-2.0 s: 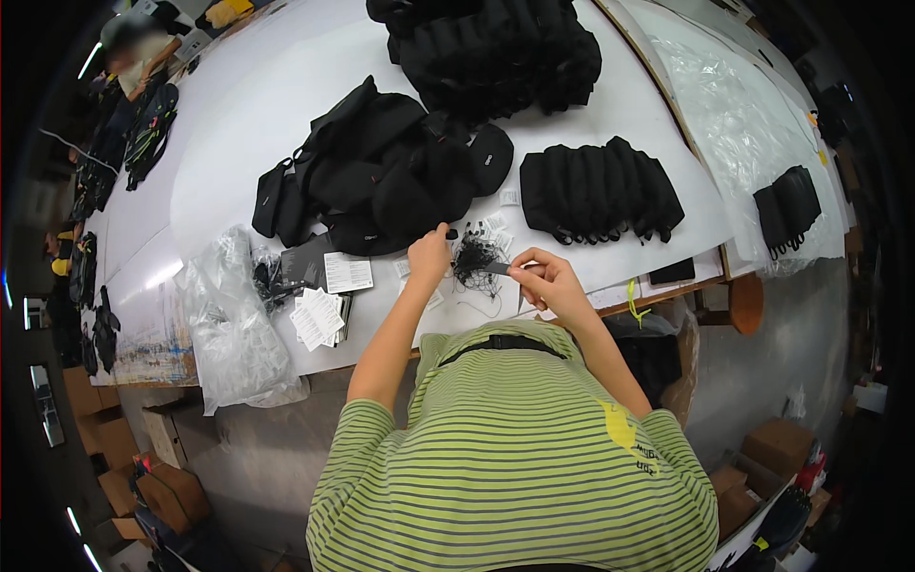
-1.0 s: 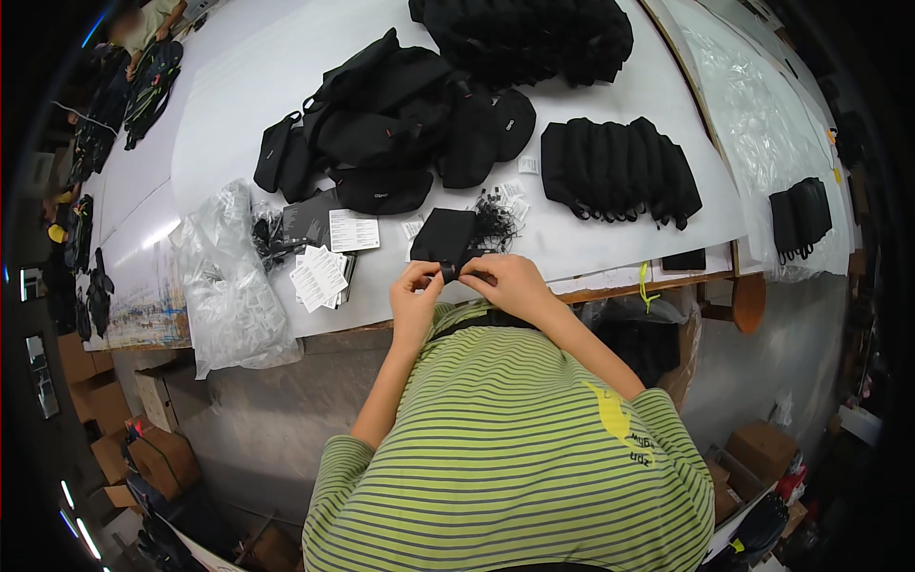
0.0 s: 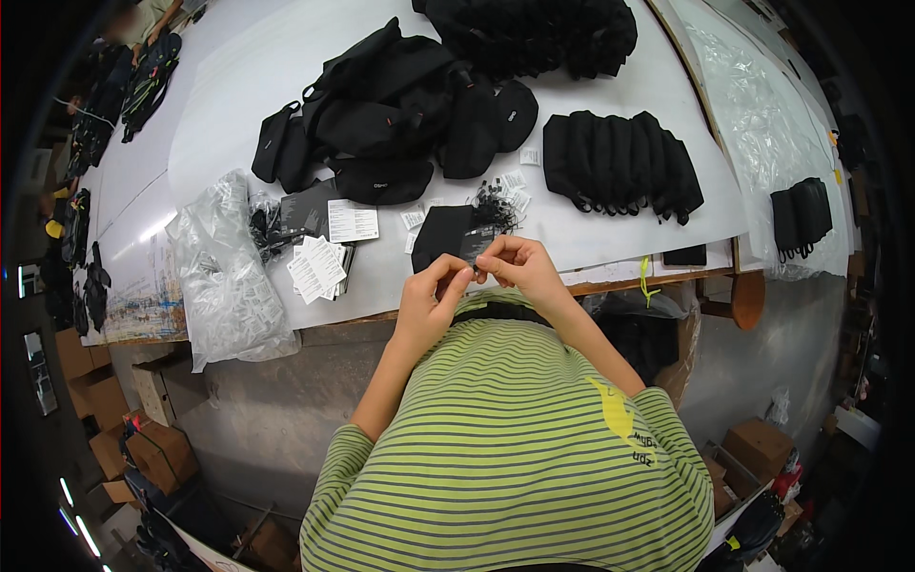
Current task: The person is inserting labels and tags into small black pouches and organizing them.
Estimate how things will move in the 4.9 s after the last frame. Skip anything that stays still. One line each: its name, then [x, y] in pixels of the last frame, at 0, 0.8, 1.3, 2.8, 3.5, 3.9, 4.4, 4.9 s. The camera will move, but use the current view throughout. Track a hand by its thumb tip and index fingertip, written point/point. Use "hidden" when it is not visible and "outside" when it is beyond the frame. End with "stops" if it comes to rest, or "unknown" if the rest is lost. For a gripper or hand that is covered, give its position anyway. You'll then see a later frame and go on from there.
black zip pouch: [442, 236] [455, 234] [454, 281] [462, 309] [422, 299] [443, 314] [450, 291] [498, 292]
black hang tag with string: [478, 243] [493, 237] [492, 254] [479, 270] [565, 224] [529, 214] [507, 172] hidden
left hand: [467, 274]/[466, 279] [480, 281]/[467, 276] [467, 257]/[475, 249] [435, 333]/[415, 319] [403, 310]/[390, 306] [435, 345]/[417, 332] [436, 322]/[422, 305] [487, 298]/[481, 284]
right hand: [479, 260]/[480, 264] [478, 275]/[479, 277] [503, 264]/[506, 269] [521, 266]/[498, 240] [564, 230]/[556, 227] [539, 194]/[526, 212] [512, 186]/[534, 210] [525, 309]/[537, 290]

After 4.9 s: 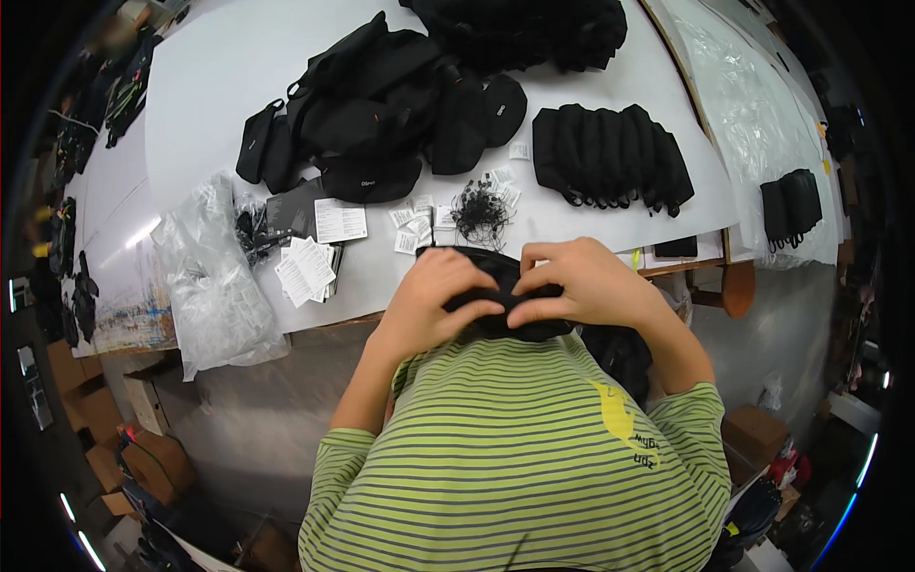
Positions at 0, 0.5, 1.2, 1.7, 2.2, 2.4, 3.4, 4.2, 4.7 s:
black zip pouch: [493, 290] [499, 256] [433, 236] [507, 268] [464, 241] [446, 231] [528, 279] [673, 144] [666, 146]
left hand: [482, 297]/[475, 283] [408, 244]/[393, 233] [423, 238]/[429, 215] [489, 248]/[486, 230] [434, 216]/[438, 200] [404, 206]/[412, 191] [439, 272]/[437, 254] [310, 272]/[266, 271] [299, 274]/[261, 272]
right hand: [522, 307]/[533, 288] [549, 282]/[553, 262] [501, 261]/[506, 251] [541, 180]/[524, 164] [502, 276]/[509, 272] [497, 305]/[501, 293] [546, 273]/[541, 256] [664, 172]/[676, 149] [648, 171]/[660, 151]

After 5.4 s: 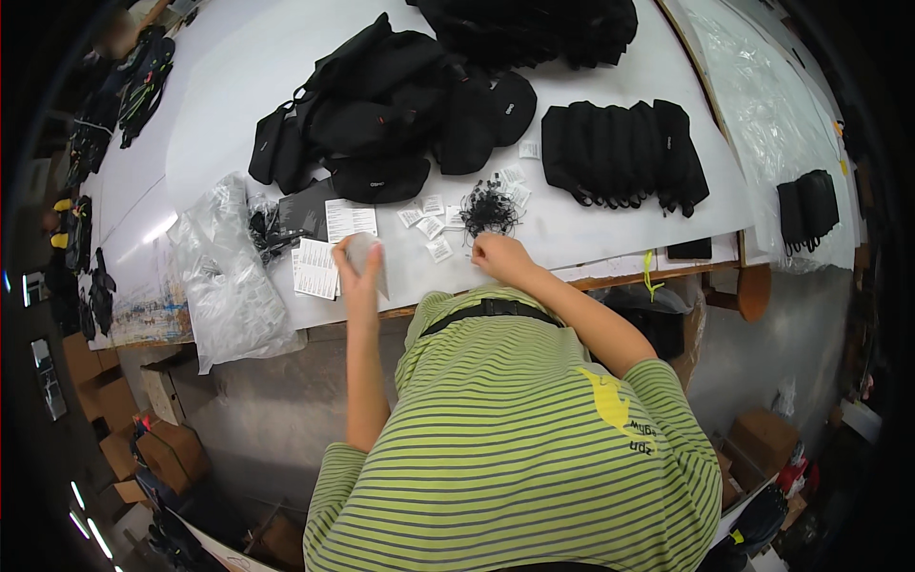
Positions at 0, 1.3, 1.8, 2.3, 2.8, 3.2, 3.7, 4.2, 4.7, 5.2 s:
black zip pouch: [363, 129] [363, 129] [363, 129] [363, 129] [339, 138] [416, 288] [443, 264] [457, 278] [489, 306] [486, 300]
black hang tag with string: [366, 260] [457, 264] [474, 258] [492, 275] [500, 265] [483, 256] [484, 251] [485, 246] [493, 259] hidden
left hand: [371, 247]/[352, 239] [462, 267]/[446, 237] [465, 268]/[460, 231] [459, 191]/[455, 185] [364, 160]/[371, 147] [406, 254]/[408, 245] [447, 272]/[445, 261] [420, 262]/[426, 260] [494, 278]/[492, 272] [498, 281]/[495, 273]
right hand: [474, 262]/[479, 256] [483, 247]/[484, 236] [478, 241]/[482, 235] [510, 224]/[508, 239] [518, 238]/[509, 246] [459, 257]/[463, 256] [468, 280]/[470, 271] [516, 272]/[524, 261] [530, 273]/[532, 261] [520, 276]/[521, 262]

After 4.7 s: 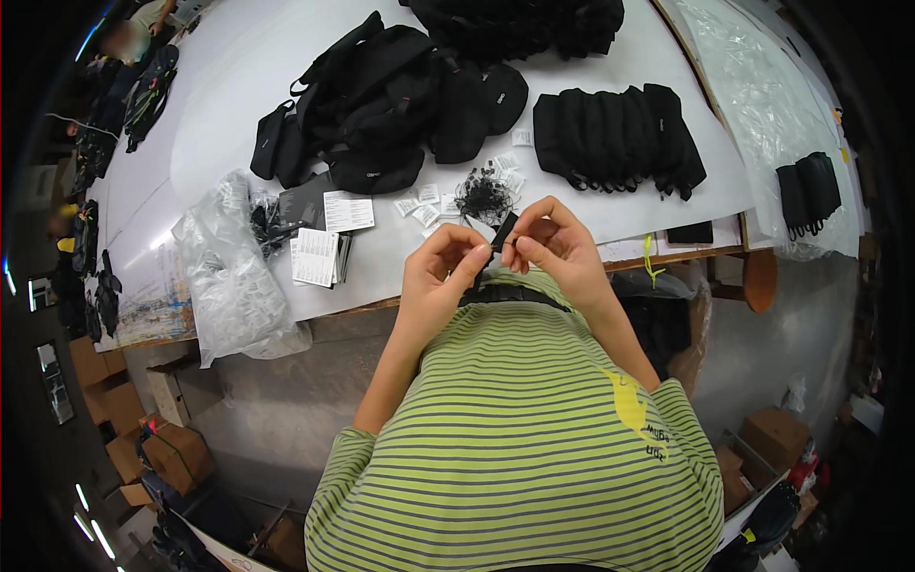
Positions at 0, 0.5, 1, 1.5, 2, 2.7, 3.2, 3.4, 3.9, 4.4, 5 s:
black zip pouch: [473, 269] [469, 262] [463, 261] [474, 280] [477, 291] [435, 299] [457, 313] [451, 321] [410, 273] [458, 292] [468, 256]
black hang tag with string: [482, 232] hidden hidden hidden hidden [489, 229] [477, 268] [507, 256] [576, 231] [556, 159] hidden
left hand: [483, 251]/[481, 246] [487, 253]/[485, 246] [486, 257]/[480, 249] [495, 273]/[487, 254] [484, 283]/[499, 276] [404, 308]/[402, 293] [422, 337]/[418, 317] [423, 352]/[425, 332] [392, 293]/[379, 280] [441, 316]/[430, 303] [465, 278]/[459, 259]
right hand: [519, 244]/[520, 233] [509, 247]/[509, 233] [500, 246]/[501, 233] [499, 269]/[503, 251] [534, 251]/[536, 228] [577, 233]/[585, 215] [528, 258]/[501, 218] [493, 315]/[448, 266] [559, 234]/[556, 237] [568, 160]/[555, 177] [488, 261]/[500, 245]

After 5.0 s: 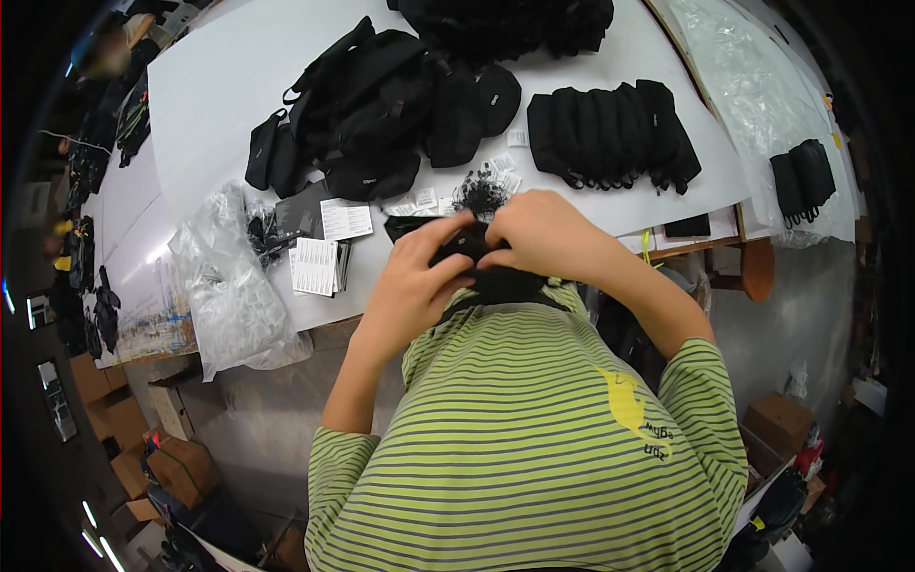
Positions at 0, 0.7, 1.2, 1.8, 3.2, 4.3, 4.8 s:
black zip pouch: [472, 260] [507, 225] [462, 200] [430, 199] [428, 208] [563, 232] [673, 127]
left hand: [468, 282]/[461, 263] [404, 210]/[398, 203] [439, 210]/[406, 174] [408, 197]/[412, 182] [402, 187]/[408, 175] [410, 251]/[421, 234] [337, 266]/[313, 253]
right hand: [490, 264]/[501, 247] [541, 254]/[551, 239] [504, 242]/[509, 224] [508, 208]/[501, 222] [514, 251]/[513, 222] [608, 224]/[600, 208] [657, 148]/[670, 127]

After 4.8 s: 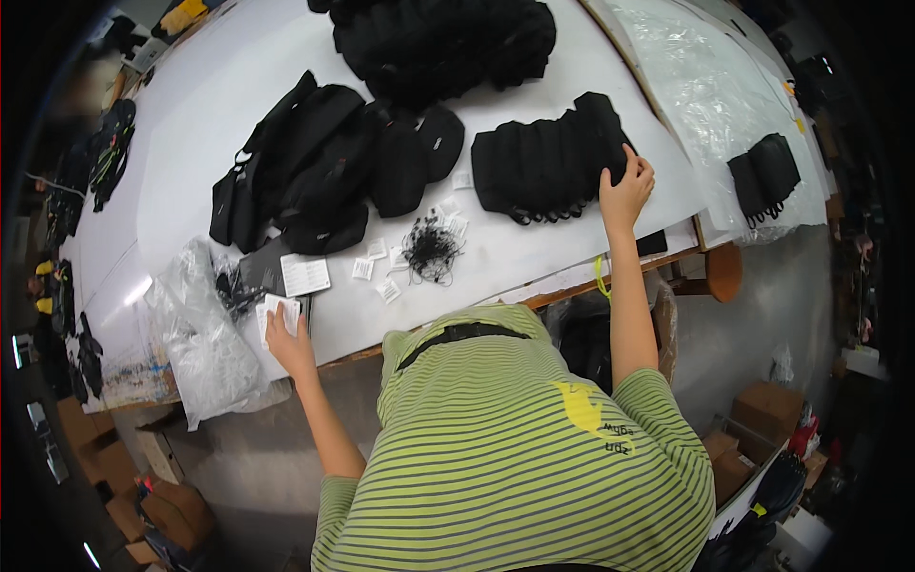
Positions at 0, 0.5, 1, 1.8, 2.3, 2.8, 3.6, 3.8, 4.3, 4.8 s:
black zip pouch: hidden hidden hidden hidden hidden hidden [334, 164] [334, 168] [385, 193] [396, 254]
black hang tag with string: [277, 316] [277, 316] [376, 320] [417, 353] [393, 312] [397, 306] [413, 320] [418, 285] [433, 257] [451, 305]
left hand: [301, 318]/[278, 306] [289, 317]/[283, 308] [362, 317]/[336, 291] [421, 367]/[428, 332] [395, 308]/[394, 287] [406, 306]/[399, 273] [393, 267]/[392, 264] [355, 198]/[336, 190] [412, 233]/[412, 223] [409, 270]/[409, 267]
right hand: [604, 173]/[617, 150] [467, 245]/[471, 238] [455, 225]/[456, 222] [426, 206]/[420, 183] [424, 275]/[416, 246] [410, 283]/[406, 260] [413, 280]/[417, 289] [426, 269]/[424, 276] [426, 243]/[429, 243] [421, 278]/[423, 272]

